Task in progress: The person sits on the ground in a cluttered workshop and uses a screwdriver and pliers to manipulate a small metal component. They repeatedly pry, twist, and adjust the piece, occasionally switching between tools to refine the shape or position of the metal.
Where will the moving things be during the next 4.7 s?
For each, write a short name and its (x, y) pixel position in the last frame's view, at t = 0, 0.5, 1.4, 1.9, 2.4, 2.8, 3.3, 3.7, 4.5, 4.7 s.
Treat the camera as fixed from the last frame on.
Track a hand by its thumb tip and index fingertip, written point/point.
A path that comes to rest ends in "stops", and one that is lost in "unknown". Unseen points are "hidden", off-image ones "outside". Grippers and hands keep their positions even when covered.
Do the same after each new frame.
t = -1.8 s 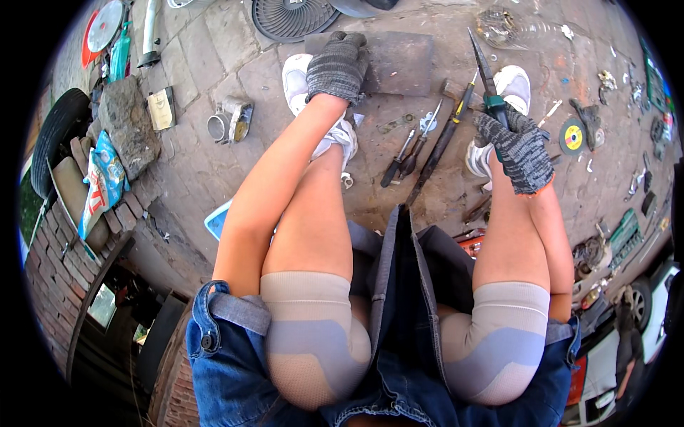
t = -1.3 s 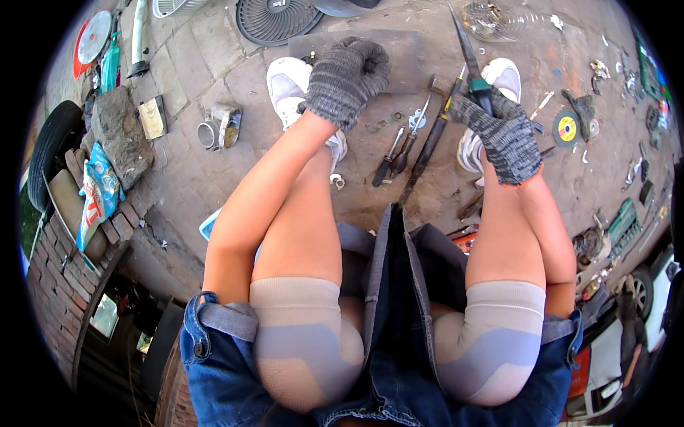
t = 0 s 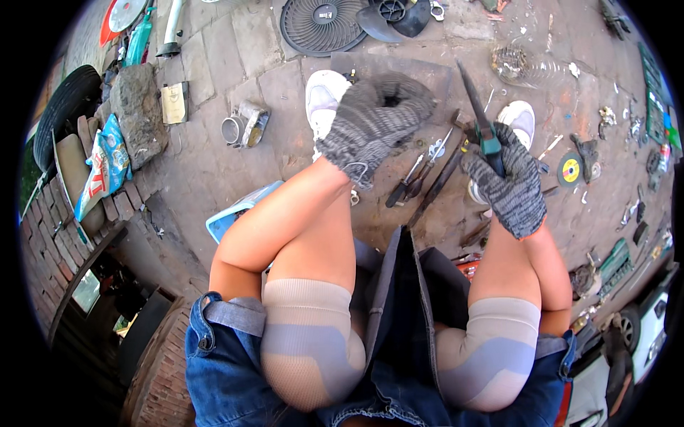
teal-handled long-nose pliers: (486, 133) (470, 148) (474, 151) (477, 159) (479, 161) (479, 160) (473, 161) (470, 170) stops
small copper-colored metal component: hidden (420, 87) (438, 86) (439, 100) (443, 104) (441, 108) (431, 103) (428, 99) (435, 101) (436, 105)
left hand: (430, 107)/(427, 103) (413, 101)/(407, 88) (430, 91)/(425, 89) (436, 113)/(437, 102) (424, 124)/(428, 100) (439, 131)/(438, 104) (425, 126)/(430, 99) (420, 125)/(424, 98) (440, 133)/(433, 103) (431, 128)/(429, 102)
right hand: (470, 161)/(473, 146) (464, 178)/(469, 158) (472, 171)/(479, 148) (472, 184)/(476, 156) (479, 182)/(481, 159) (479, 182)/(481, 154) (473, 186)/(475, 166) (470, 189)/(477, 168) (465, 194)/(469, 164) (469, 193)/(474, 162)

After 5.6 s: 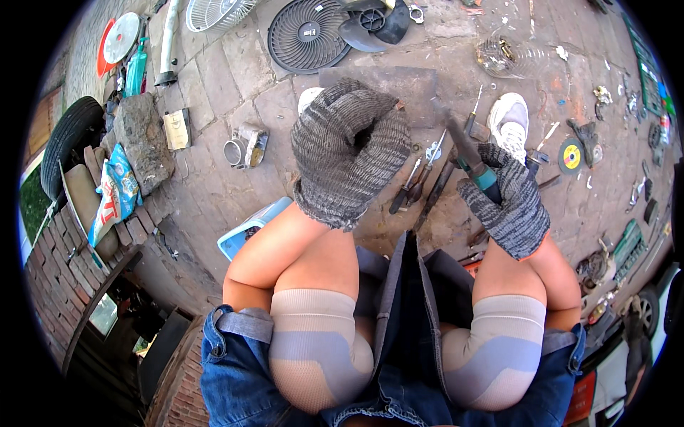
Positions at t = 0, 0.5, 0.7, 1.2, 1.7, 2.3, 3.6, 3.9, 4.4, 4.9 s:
teal-handled long-nose pliers: (473, 162) (466, 163) (461, 164) (470, 161) (460, 175) (466, 175) (438, 129) stops
black and yellow screwdriver: (470, 122) (470, 122) (470, 122) (470, 122) (470, 122) (470, 122) (475, 145) (574, 146) (558, 243) (565, 231)
small copper-colored metal component: (401, 106) (413, 109) (409, 115) (416, 128) (413, 119) (410, 119) (372, 95) (398, 121) (428, 169) (432, 167)
left hand: (398, 121)/(395, 105) (412, 134)/(407, 107) (411, 137)/(407, 110) (410, 146)/(412, 143) (412, 142)/(402, 116) (396, 133)/(405, 115) (356, 105)/(366, 95) (380, 130)/(390, 130) (421, 188)/(419, 162) (426, 186)/(422, 162)
right hand: (467, 187)/(470, 168) (470, 186)/(471, 164) (466, 186)/(469, 168) (476, 174)/(476, 151) (458, 208)/(456, 180) (464, 207)/(464, 178) (488, 123)/(483, 119) (521, 133)/(525, 121) (595, 261)/(559, 247) (571, 260)/(572, 254)

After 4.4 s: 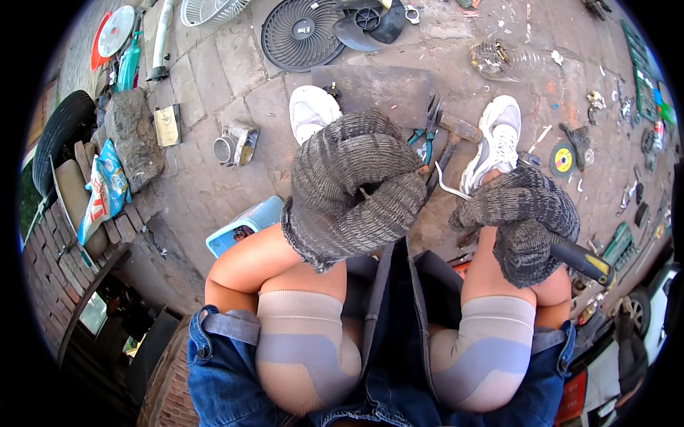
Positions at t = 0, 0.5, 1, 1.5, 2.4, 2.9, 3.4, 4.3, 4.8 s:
black and yellow screwdriver: (556, 247) (562, 235) (564, 235) (561, 235) (561, 232) (558, 231) (524, 262) (531, 261) (544, 253)
right hand: (590, 264)/(554, 250) (565, 263)/(567, 257) (568, 249)/(566, 241) (565, 229)/(555, 216) (551, 236)/(529, 208) (534, 235)/(509, 198) (456, 248)/(449, 223) (483, 224)/(477, 194) (480, 244)/(468, 212)

